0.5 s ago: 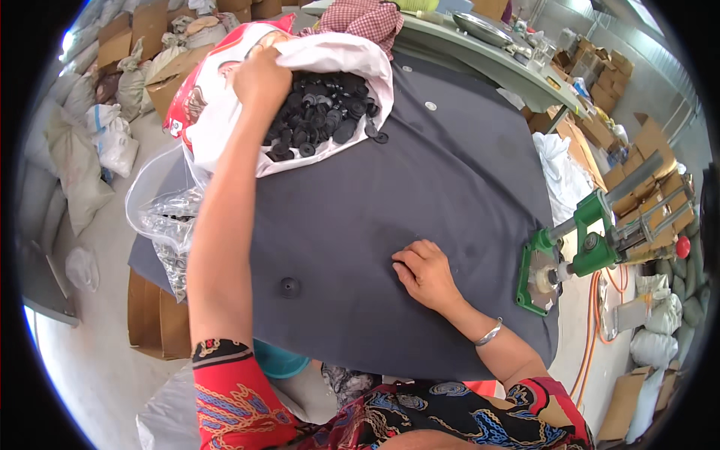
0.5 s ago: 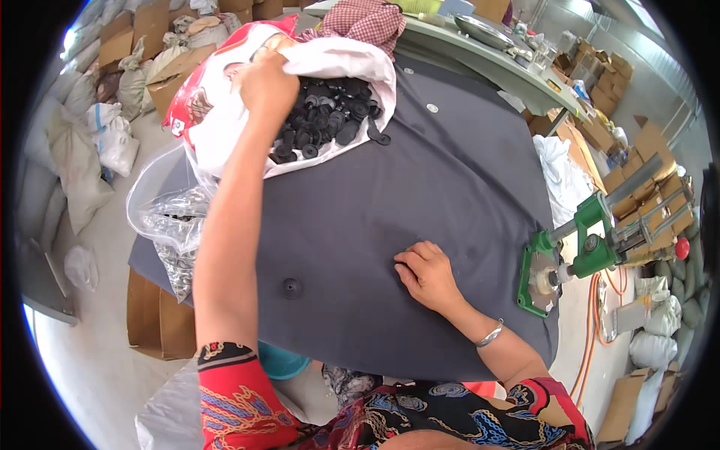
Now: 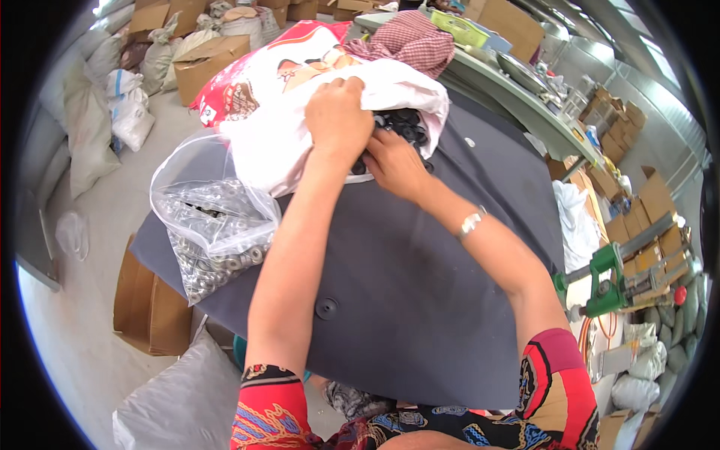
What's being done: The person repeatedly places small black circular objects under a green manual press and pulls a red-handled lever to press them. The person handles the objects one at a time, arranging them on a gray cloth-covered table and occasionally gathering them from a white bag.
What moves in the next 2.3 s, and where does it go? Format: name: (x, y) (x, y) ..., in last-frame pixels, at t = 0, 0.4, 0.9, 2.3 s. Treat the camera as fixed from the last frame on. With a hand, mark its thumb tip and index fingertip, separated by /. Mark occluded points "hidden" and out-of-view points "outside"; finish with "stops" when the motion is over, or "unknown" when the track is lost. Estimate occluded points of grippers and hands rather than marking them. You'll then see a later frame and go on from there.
white and red sack: (306, 101) (281, 129) (296, 119) (295, 115)
bunch of black plastic discs: (402, 129) (370, 140) (398, 131) (405, 197)
right hand: (367, 157)/(365, 147) (327, 98)/(327, 96) (332, 109)/(335, 98) (370, 162)/(373, 156)

